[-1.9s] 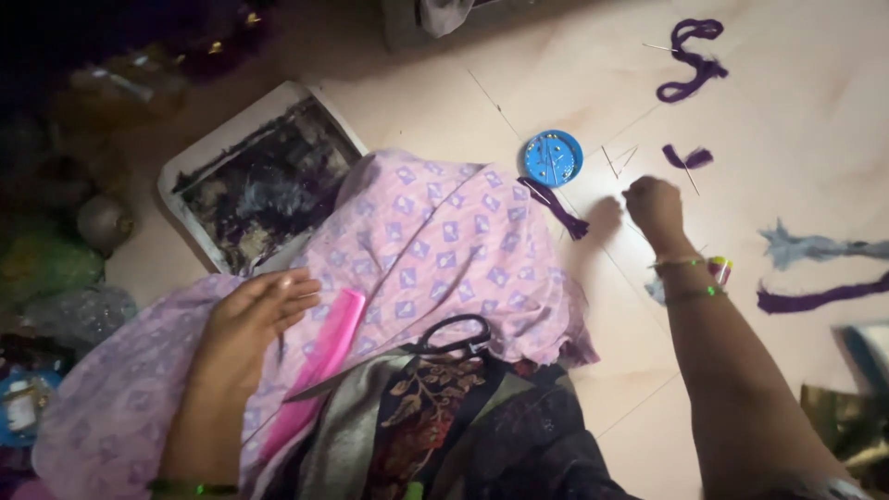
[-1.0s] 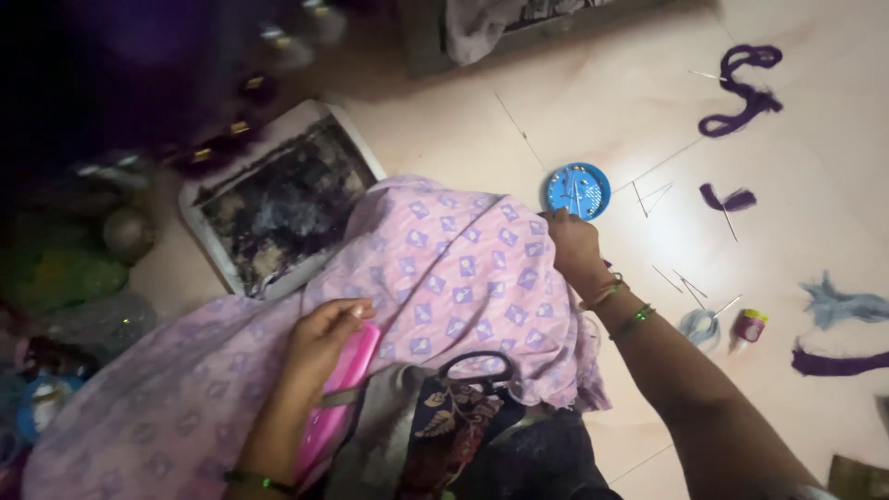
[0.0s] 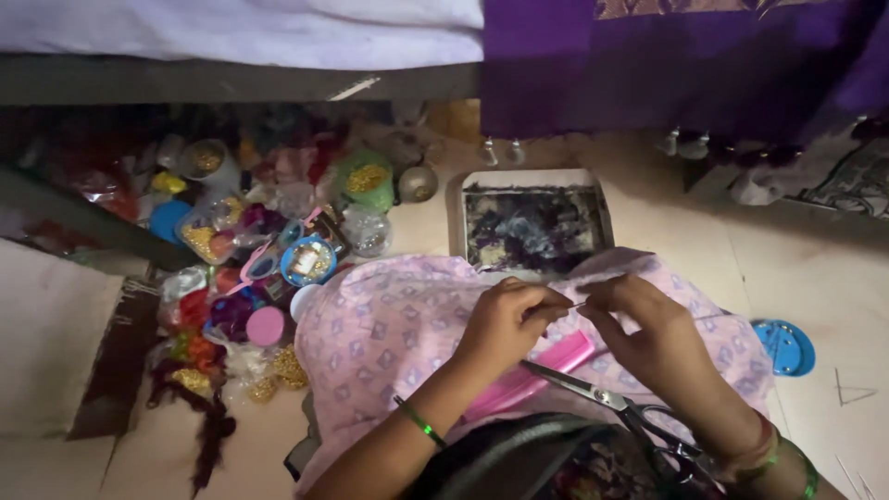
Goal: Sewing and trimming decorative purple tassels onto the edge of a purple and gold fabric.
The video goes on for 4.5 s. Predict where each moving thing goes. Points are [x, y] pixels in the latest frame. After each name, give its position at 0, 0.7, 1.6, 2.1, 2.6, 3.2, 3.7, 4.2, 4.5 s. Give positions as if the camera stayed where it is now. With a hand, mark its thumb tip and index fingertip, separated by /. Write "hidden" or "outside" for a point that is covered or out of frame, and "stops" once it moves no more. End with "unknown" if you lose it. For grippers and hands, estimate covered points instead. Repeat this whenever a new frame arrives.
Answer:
purple thread bundle with needle: [576, 304] [745, 275] [471, 276] [391, 272] [363, 277] [555, 314] [700, 341] [717, 370] [705, 374]
pink comb: [531, 375] [531, 375] [527, 380] [507, 366] [502, 368] [588, 313] [817, 342] [772, 405] [811, 364]
left hand: [567, 313]/[568, 301] [544, 314]/[534, 311] [472, 260]/[475, 256] [374, 254]/[379, 249] [354, 253]/[361, 247] [576, 295]/[584, 286] [675, 347]/[675, 354] [679, 369]/[677, 374] [665, 362]/[663, 366]
right hand: [592, 314]/[588, 292] [782, 240]/[764, 237] [530, 405]/[504, 360] [489, 416]/[464, 394] [495, 390]/[471, 361] [585, 339]/[568, 327] [785, 376]/[786, 357] [775, 404]/[772, 390] [797, 399]/[803, 396]

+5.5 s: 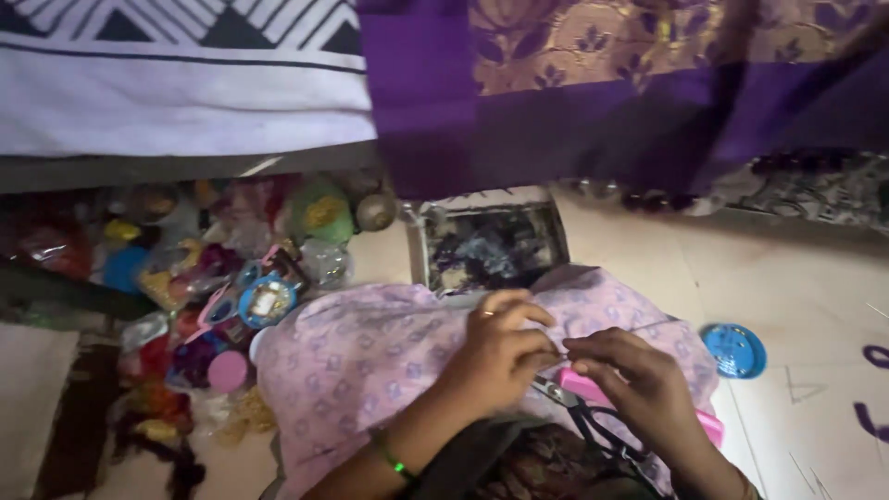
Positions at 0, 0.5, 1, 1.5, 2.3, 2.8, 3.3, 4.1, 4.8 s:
purple thread bundle with needle: [560, 353] [620, 333] [649, 328] [604, 250] [594, 248] [591, 245] [593, 252] [588, 290] [648, 275]
purple and gold fabric: [611, 86] [611, 86] [611, 86] [630, 110] [626, 121] stops
left hand: [546, 351]/[543, 344] [574, 362]/[557, 361] [541, 210]/[541, 210] [574, 244]/[579, 236] [576, 263]/[577, 259] [576, 263]/[578, 258] [576, 265]/[579, 259] [606, 245]/[624, 263] [589, 247]/[599, 273]
right hand: [582, 367]/[577, 349] [748, 278]/[736, 287] [704, 278]/[706, 268] [641, 256]/[629, 234] [620, 249]/[603, 234] [617, 246]/[604, 235] [612, 256]/[606, 243] [660, 246]/[672, 249] outside

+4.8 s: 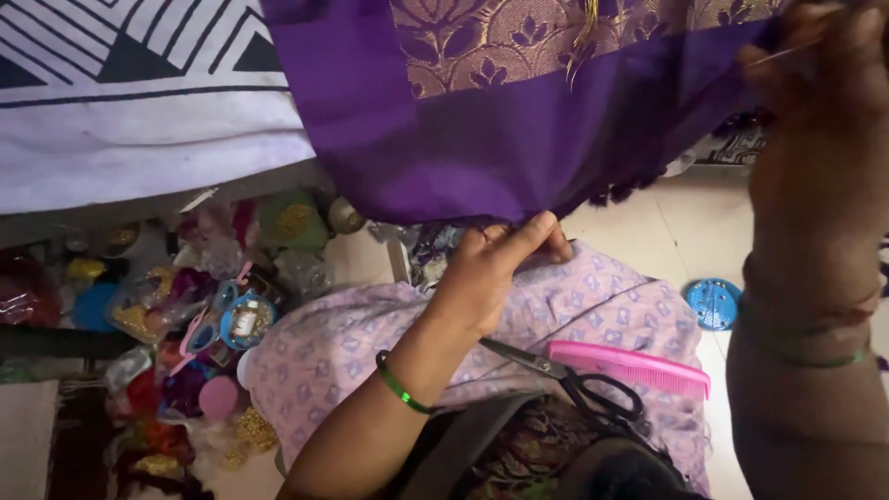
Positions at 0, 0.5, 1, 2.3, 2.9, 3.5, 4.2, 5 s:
purple thread bundle with needle: [604, 238] [643, 222] [528, 248] [527, 251] [529, 260] [524, 238] [525, 250] [523, 257]
pink comb: [629, 368] [629, 368] [629, 368] [629, 368] [629, 368] [629, 368] [604, 358] [653, 217]
left hand: [545, 219]/[559, 243] [541, 245]/[549, 233] [528, 229]/[548, 235] [528, 223]/[529, 228] [518, 223]/[513, 214] [528, 243]/[516, 228] [534, 210]/[549, 214] [527, 208]/[541, 215]
right hand: [837, 63]/[816, 60] [872, 180]/[830, 204] [548, 329]/[539, 301] [523, 286]/[514, 308] [537, 218]/[526, 232] [543, 211]/[534, 222] [604, 358]/[596, 328] [602, 236]/[568, 218]

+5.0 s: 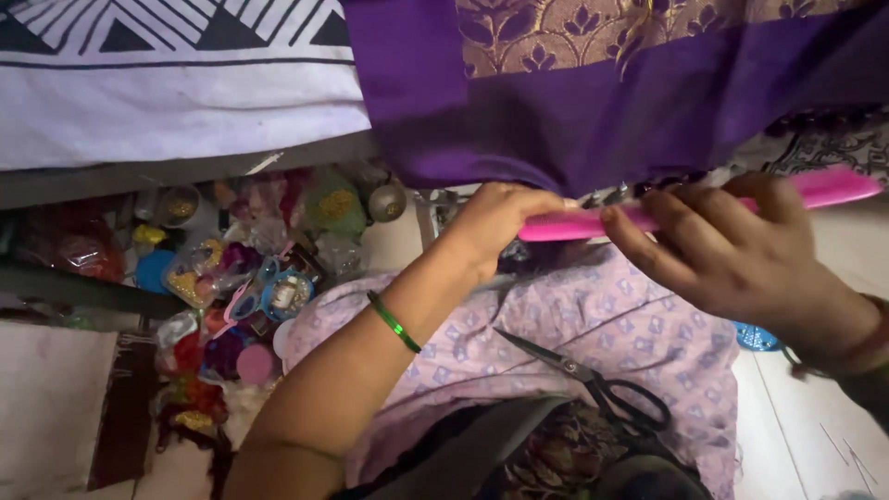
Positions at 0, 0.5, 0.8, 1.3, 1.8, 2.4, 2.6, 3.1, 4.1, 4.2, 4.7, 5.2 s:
purple thread bundle with needle: [558, 253] [557, 262] [560, 245] [558, 252] [562, 250] [595, 257] [569, 237] [577, 247] [560, 271] [556, 273] [573, 247] [551, 257]
pink comb: [702, 206] [674, 232] [695, 236] [671, 309] [626, 343] stops
thin gold thread: hidden hidden hidden hidden hidden hidden [625, 40] [660, 65] [543, 228] [542, 223] [574, 248] [574, 210]
left hand: [567, 204]/[580, 211] [569, 203]/[578, 214] [568, 203]/[579, 217] [568, 208]/[578, 218] [564, 243]/[568, 245] [572, 215]/[582, 215] [574, 213]/[575, 223] [580, 215]/[577, 229] [566, 227]/[577, 226] [562, 226]/[572, 225] [576, 221]/[588, 228] [581, 231]/[582, 228]
right hand: [643, 236]/[609, 213] [637, 249]/[608, 234] [624, 256]/[602, 266] [635, 338]/[604, 323] [579, 199]/[571, 212] [613, 214]/[610, 208] [645, 74]/[638, 56] [649, 126]/[640, 129] [567, 296]/[541, 235] [570, 295]/[544, 237] [572, 297]/[580, 257] [594, 193]/[594, 183]

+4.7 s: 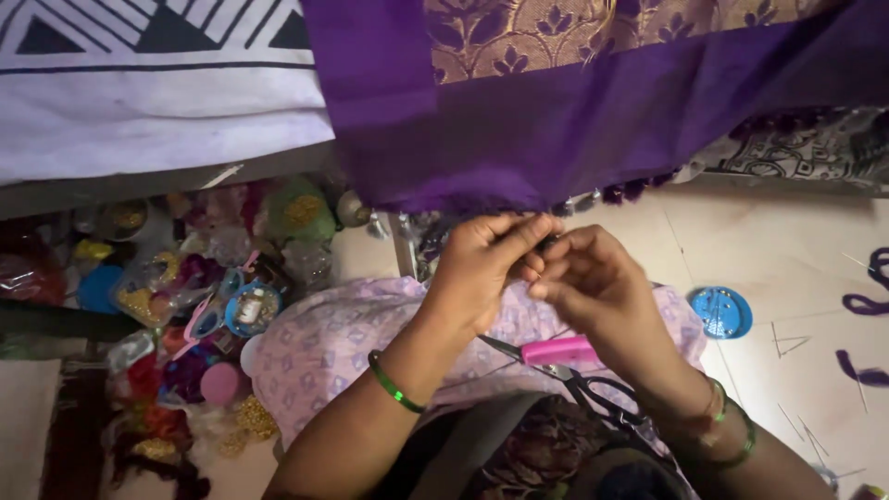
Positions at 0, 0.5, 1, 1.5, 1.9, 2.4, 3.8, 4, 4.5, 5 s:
purple thread bundle with needle: [542, 250] [517, 267] [515, 263] [513, 259] [519, 245] [498, 232] [560, 238] [570, 240] stops
purple and gold fabric: [563, 86] [566, 84] [576, 81] [552, 86] [564, 86] [555, 78] [542, 88] [548, 87] [540, 95] [540, 95]
thin gold thread: [543, 250] [540, 213] [525, 207] [531, 218] [525, 216] [498, 200] [529, 217] [530, 220] [531, 219] [540, 216]
left hand: [543, 223]/[556, 229] [549, 233]/[550, 230] [521, 217]/[517, 204] [513, 233]/[517, 223] [515, 228]/[513, 217] [508, 227]/[502, 216] [525, 231]/[520, 219] [527, 232]/[516, 223] [519, 226]/[514, 221] [543, 244]/[537, 239]
right hand: [543, 300]/[549, 259] [559, 197]/[559, 187] [532, 185]/[531, 179] [559, 233]/[555, 216] [554, 236]/[542, 222] [522, 208]/[503, 191] [548, 220]/[547, 217] [548, 219]/[537, 218] [551, 224]/[540, 224] [549, 219]/[549, 213]

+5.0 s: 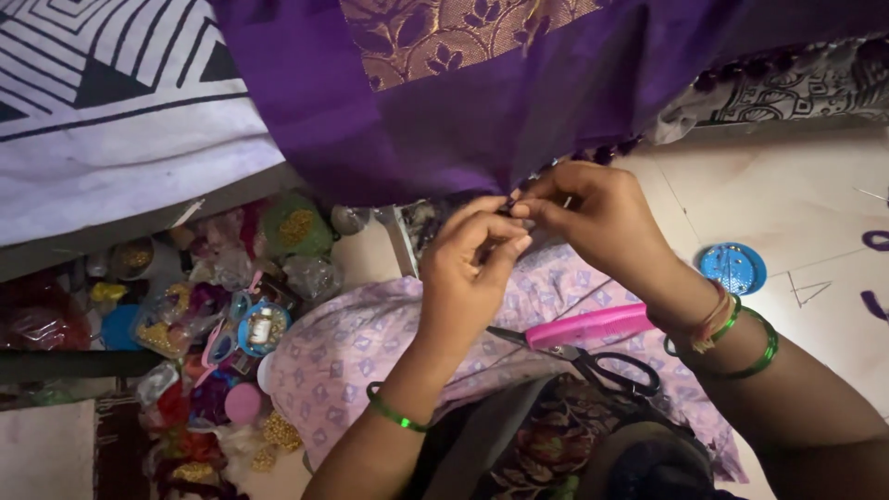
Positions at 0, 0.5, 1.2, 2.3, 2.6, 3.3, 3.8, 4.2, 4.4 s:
thin gold thread: [515, 208] [522, 216] [500, 216] [508, 216] [512, 210] [493, 204] [519, 216] [499, 212] [495, 215]
left hand: [521, 236]/[514, 232] [518, 236]/[516, 221] [509, 229]/[505, 228] [521, 245]/[515, 235] [477, 218]/[487, 190] [472, 201]/[469, 208] [515, 227]/[516, 215] [495, 225]/[497, 221] [491, 233]/[488, 225]
right hand: [525, 210]/[525, 204] [555, 231]/[536, 223] [532, 229]/[504, 213] [526, 235]/[522, 234] [532, 223]/[530, 219] [552, 224]/[515, 215] [550, 234]/[536, 226] [517, 225]/[503, 210] [517, 231]/[499, 213]

